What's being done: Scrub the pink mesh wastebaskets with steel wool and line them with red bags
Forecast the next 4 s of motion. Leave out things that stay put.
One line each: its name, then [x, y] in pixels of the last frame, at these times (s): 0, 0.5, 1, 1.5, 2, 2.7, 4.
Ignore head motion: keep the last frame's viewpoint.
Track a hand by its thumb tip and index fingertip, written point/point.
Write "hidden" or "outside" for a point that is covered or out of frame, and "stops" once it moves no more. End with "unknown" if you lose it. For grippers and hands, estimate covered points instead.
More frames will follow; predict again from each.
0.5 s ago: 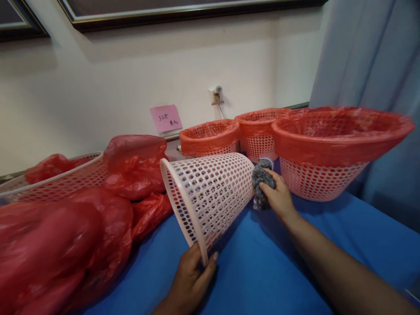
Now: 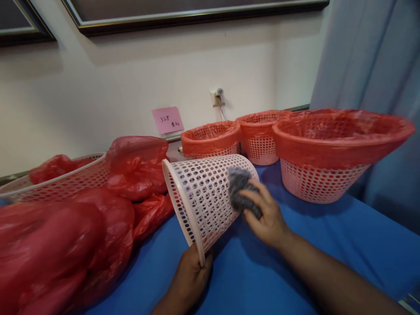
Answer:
gray steel wool scrubber: [241, 190] [215, 232] [259, 184] [234, 200] [217, 231] [216, 234] [213, 237]
left hand: [213, 250]/[224, 235] [220, 252]/[222, 235] [216, 254]/[226, 237] [214, 250]/[218, 232] [215, 254]/[227, 246] [221, 256]/[224, 242] [216, 251]/[219, 237]
right hand: [250, 209]/[242, 193] [238, 270]/[214, 260] [256, 191]/[254, 176] [246, 217]/[236, 201] [237, 255]/[217, 245] [239, 272]/[215, 264] [233, 274]/[209, 262]

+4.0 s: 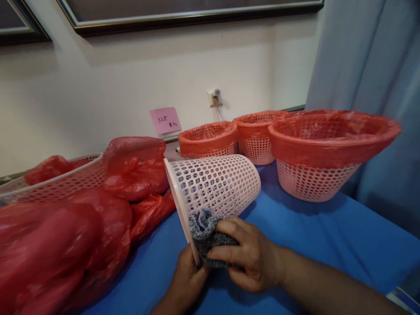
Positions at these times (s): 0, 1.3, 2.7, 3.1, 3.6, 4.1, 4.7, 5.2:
pink mesh wastebasket: [211, 192] [208, 192] [209, 194] [202, 198] [204, 196] [209, 192] [200, 198] [207, 193]
gray steel wool scrubber: [209, 235] [212, 233] [213, 236] [256, 185] [230, 203] [215, 234] [245, 188] [214, 230]
left hand: [213, 249]/[216, 236] [218, 250]/[220, 236] [218, 257]/[220, 245] [208, 250]/[213, 233] [213, 254]/[224, 234] [221, 253]/[225, 241] [216, 255]/[222, 239] [206, 248]/[213, 238]
right hand: [229, 271]/[205, 260] [234, 274]/[206, 266] [236, 275]/[209, 268] [256, 189]/[253, 176] [241, 222]/[228, 205] [238, 278]/[211, 267] [248, 200]/[244, 181] [237, 249]/[216, 237]

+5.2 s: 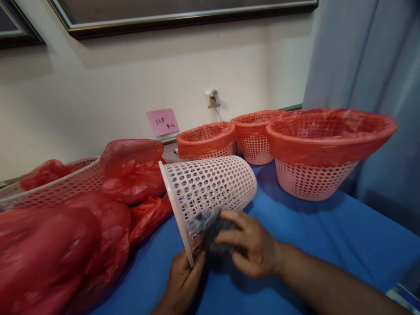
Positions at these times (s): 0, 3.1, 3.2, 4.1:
pink mesh wastebasket: [206, 194] [187, 203] [182, 205] [191, 199]
gray steel wool scrubber: [213, 232] [252, 193] [253, 195] [254, 200]
left hand: [206, 250]/[212, 240] [167, 251]/[163, 241] [150, 244]/[147, 234] [219, 198]/[210, 178]
right hand: [236, 251]/[215, 239] [251, 193]/[247, 177] [251, 195]/[245, 179] [251, 192]/[246, 183]

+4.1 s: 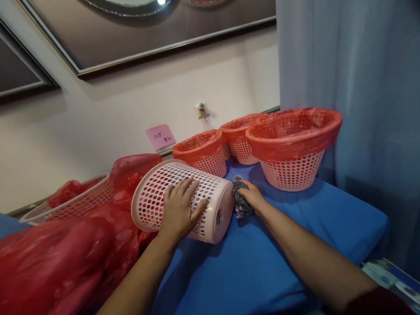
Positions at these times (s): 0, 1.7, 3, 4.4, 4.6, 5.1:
pink mesh wastebasket: [183, 200] [175, 201] [173, 203] [171, 201] stops
gray steel wool scrubber: [241, 198] hidden [220, 224] [224, 196] [217, 234] [219, 202]
left hand: [205, 198]/[199, 182] [192, 194]/[192, 184] stops

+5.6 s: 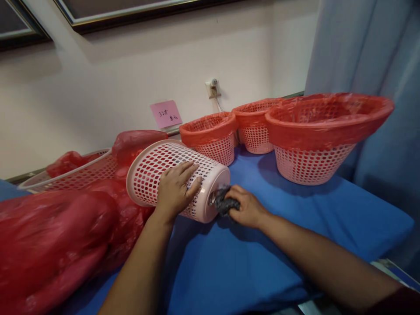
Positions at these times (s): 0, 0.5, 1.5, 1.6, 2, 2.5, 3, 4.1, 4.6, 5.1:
gray steel wool scrubber: [225, 202] [219, 209] [233, 194] [232, 189] [213, 196] [225, 180] [230, 186] [217, 210] [222, 193] [224, 201]
right hand: [230, 208]/[224, 201] [229, 217]/[219, 215] [230, 190]/[228, 183] [230, 186]/[228, 179] [220, 208]/[211, 197] [227, 193]/[223, 180] [230, 193]/[226, 183] [227, 216]/[219, 217] [224, 199]/[219, 189] [227, 202]/[220, 197]

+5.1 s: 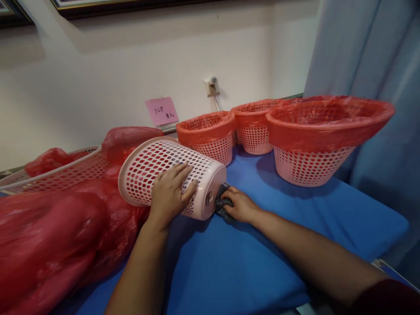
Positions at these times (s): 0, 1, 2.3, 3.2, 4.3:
gray steel wool scrubber: [223, 202] [229, 189] [202, 201] [215, 177] [234, 191]
left hand: [195, 180]/[194, 167] [196, 180]/[193, 167] [194, 181]/[192, 168] [194, 182]/[192, 168] [146, 177]/[141, 179]
right hand: [226, 204]/[219, 199] [227, 189]/[225, 180] [217, 216]/[200, 212] [221, 193]/[214, 177] [235, 193]/[232, 182]

